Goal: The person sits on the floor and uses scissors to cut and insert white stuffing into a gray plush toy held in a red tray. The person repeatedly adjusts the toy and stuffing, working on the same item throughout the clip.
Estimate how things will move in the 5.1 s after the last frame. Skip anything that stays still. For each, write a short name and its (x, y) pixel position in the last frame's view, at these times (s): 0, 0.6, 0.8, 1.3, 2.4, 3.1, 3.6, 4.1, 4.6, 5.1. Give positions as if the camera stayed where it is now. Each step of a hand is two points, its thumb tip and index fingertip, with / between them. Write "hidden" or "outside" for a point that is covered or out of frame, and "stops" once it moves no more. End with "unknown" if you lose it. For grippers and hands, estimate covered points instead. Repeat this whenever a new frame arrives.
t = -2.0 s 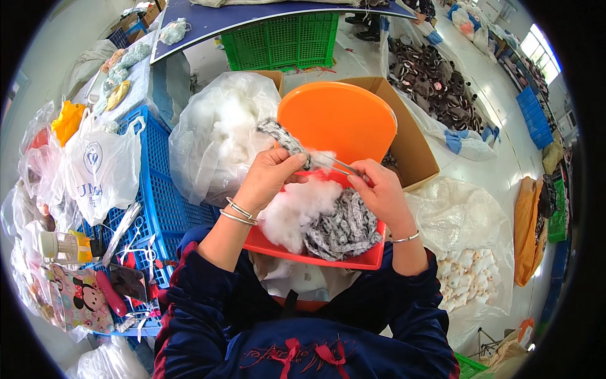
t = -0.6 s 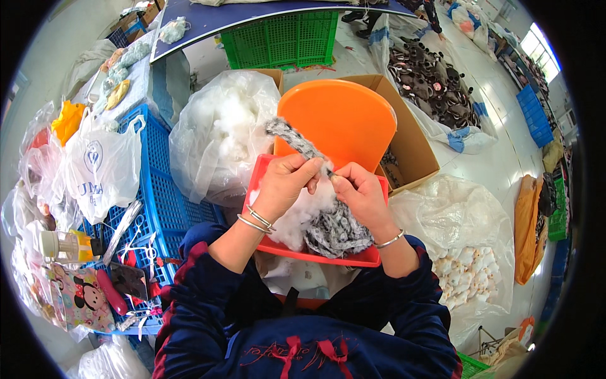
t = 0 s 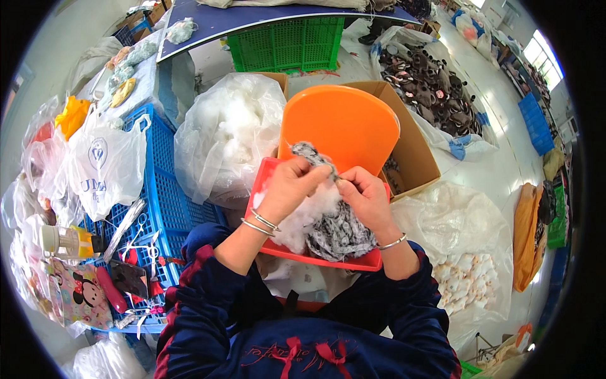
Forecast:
metal tweezers: (338, 178) (336, 181) (338, 184) (329, 183) (396, 138) (402, 140) (457, 142) (354, 179) (307, 232) (355, 182)
gray striped plush tail: (313, 158) (318, 165) (322, 171) (295, 150) (358, 176) (361, 172) (414, 159) hidden hidden hidden
left hand: (321, 169)/(322, 174) (318, 162)/(319, 173) (311, 158)/(315, 162) (298, 147)/(301, 160) (338, 196)/(331, 213) (335, 184)/(334, 184) (329, 179)/(331, 180) (303, 156)/(308, 159) (306, 159)/(311, 162) (335, 206)/(336, 200)
right hand: (338, 184)/(340, 187) (337, 185)/(338, 189) (337, 187)/(339, 190) (345, 187)/(343, 190) (383, 155)/(380, 160) (389, 154)/(385, 158) (438, 148)/(436, 151) (351, 192)/(359, 196) (320, 242)/(328, 234) (341, 208)/(342, 199)

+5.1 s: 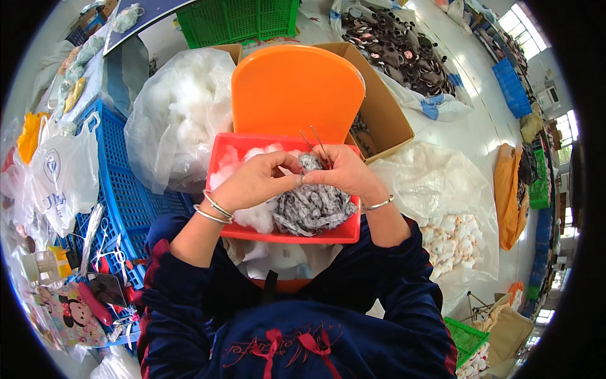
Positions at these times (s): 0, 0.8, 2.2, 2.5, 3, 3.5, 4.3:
metal tweezers: (318, 149) (314, 149) (304, 125) (299, 142) (301, 145) (301, 147) (306, 147)
gray striped plush tail: (309, 166) (300, 175) (257, 126) (255, 126) (255, 124) (257, 125) (259, 122)
left hand: (297, 178)/(298, 171) (297, 187)/(291, 176) (276, 141)/(276, 146) (272, 137)/(275, 143) (270, 134)/(278, 139) (272, 137)/(282, 142) (277, 142)/(275, 149)
right hand: (305, 180)/(306, 169) (314, 173)/(311, 168) (316, 139)/(316, 142) (316, 151)/(314, 149) (318, 155)/(319, 155) (319, 155)/(322, 156) (324, 154)/(328, 155)

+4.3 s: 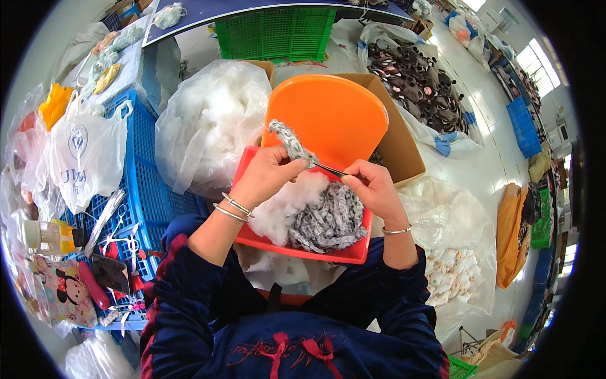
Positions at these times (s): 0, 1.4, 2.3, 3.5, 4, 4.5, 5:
metal tweezers: (329, 171) (325, 171) (316, 167) (292, 168) (321, 156) (322, 172) (332, 172)
gray striped plush tail: (292, 142) (292, 149) (296, 135) (248, 113) (310, 162) (275, 132) (294, 150)
tuft of white stuffing: hidden hidden hidden (285, 174) (317, 202) (298, 141) (311, 166)
left hand: (306, 162)/(302, 169) (303, 160)/(297, 169) (307, 153)/(313, 159) (268, 125)/(273, 128) (318, 183)/(317, 188) (290, 149)/(298, 154) (303, 179)/(294, 183)
right hand: (345, 179)/(348, 180) (340, 181)/(343, 181) (322, 178)/(324, 181) (293, 185)/(295, 178) (315, 181)/(321, 156) (325, 185)/(326, 177) (338, 179)/(340, 174)

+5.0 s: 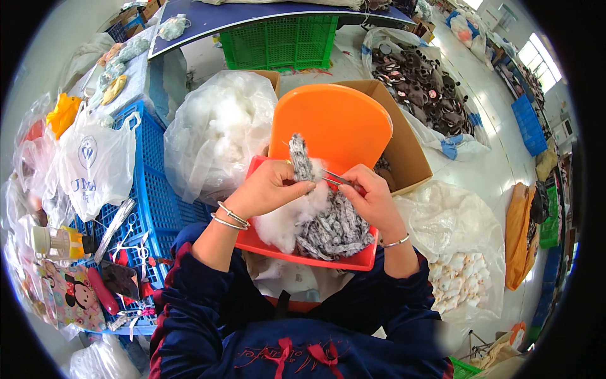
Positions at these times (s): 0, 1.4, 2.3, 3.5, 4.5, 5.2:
metal tweezers: (339, 180) (336, 184) (335, 175) (336, 183) (356, 157) (401, 146)
gray striped plush tail: (301, 159) (304, 162) (285, 148) (314, 170) (336, 184) (351, 170)
tuft of white stuffing: (318, 174) (324, 194) (316, 168) hidden hidden hidden
left hand: (310, 187)/(302, 192) (325, 179)/(319, 192) (301, 156)/(304, 164) (313, 166)/(310, 178) (332, 200)/(333, 208) (319, 177)/(315, 177)
right hand: (345, 187)/(347, 182) (335, 190)/(336, 190) (349, 185)/(354, 182) (337, 189)/(340, 189) (346, 173)/(346, 176) (384, 158)/(382, 162)

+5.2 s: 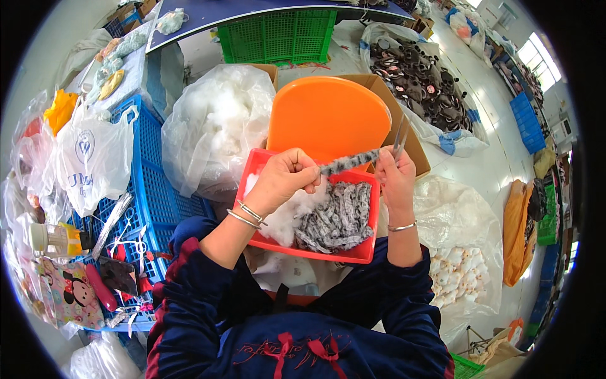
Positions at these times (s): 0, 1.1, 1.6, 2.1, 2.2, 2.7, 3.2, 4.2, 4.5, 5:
metal tweezers: (400, 138) (378, 149) (345, 178) (339, 180) (344, 168) (343, 157) (339, 157) (340, 155) (336, 158) (326, 165)
gray striped plush tail: hidden hidden hidden (333, 185) (332, 180) (309, 155) (300, 154) (309, 147) (309, 153) (286, 136)
left hand: (317, 169)/(314, 170) (305, 155)/(308, 161) (306, 156)/(309, 160) (332, 190)/(330, 188) (336, 201)/(331, 202) (326, 182)/(326, 190) (320, 170)/(318, 185) (318, 161)/(326, 172) (322, 171)/(324, 177) (301, 150)/(306, 153)
right hand: (383, 151)/(381, 155) (381, 166)/(380, 170) (346, 198)/(351, 194) (337, 201)/(337, 201) (338, 193)/(339, 194) (352, 166)/(341, 178) (329, 179)/(333, 180) (334, 176)/(328, 175) (331, 178)/(325, 175) (341, 178)/(340, 176)

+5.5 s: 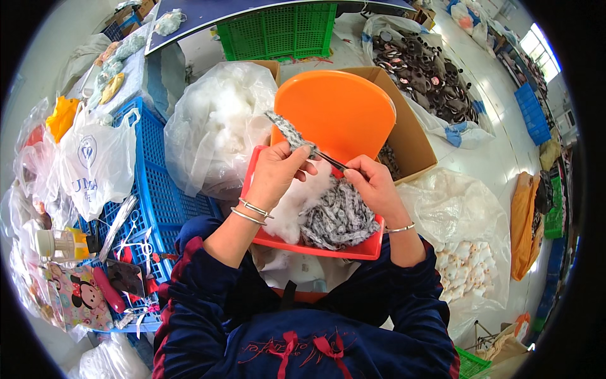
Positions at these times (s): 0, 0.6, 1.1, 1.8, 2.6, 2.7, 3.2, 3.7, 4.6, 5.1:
metal tweezers: (330, 161) (334, 164) (334, 165) (332, 172) (332, 173) (330, 170) (320, 170) (321, 163) (325, 165) (359, 138)
gray striped plush tail: (291, 133) (295, 135) (293, 130) (297, 140) (306, 143) (308, 143) (303, 135) (302, 137) (293, 130) (282, 124)
left hand: (307, 148)/(312, 153) (308, 150)/(313, 155) (308, 153)/(308, 160) (321, 162)/(316, 174) (313, 156)/(306, 169) (314, 153)/(309, 168) (308, 148)/(318, 157) (298, 141)/(308, 154) (312, 149)/(308, 169) (296, 134)/(297, 150)
right hand: (347, 173)/(348, 173) (350, 174)/(354, 174) (352, 175)/(356, 176) (345, 181)/(349, 183) (345, 180)/(349, 181) (342, 180)/(346, 183) (328, 180)/(328, 187) (331, 177)/(333, 181) (333, 176)/(336, 181) (352, 155)/(357, 154)

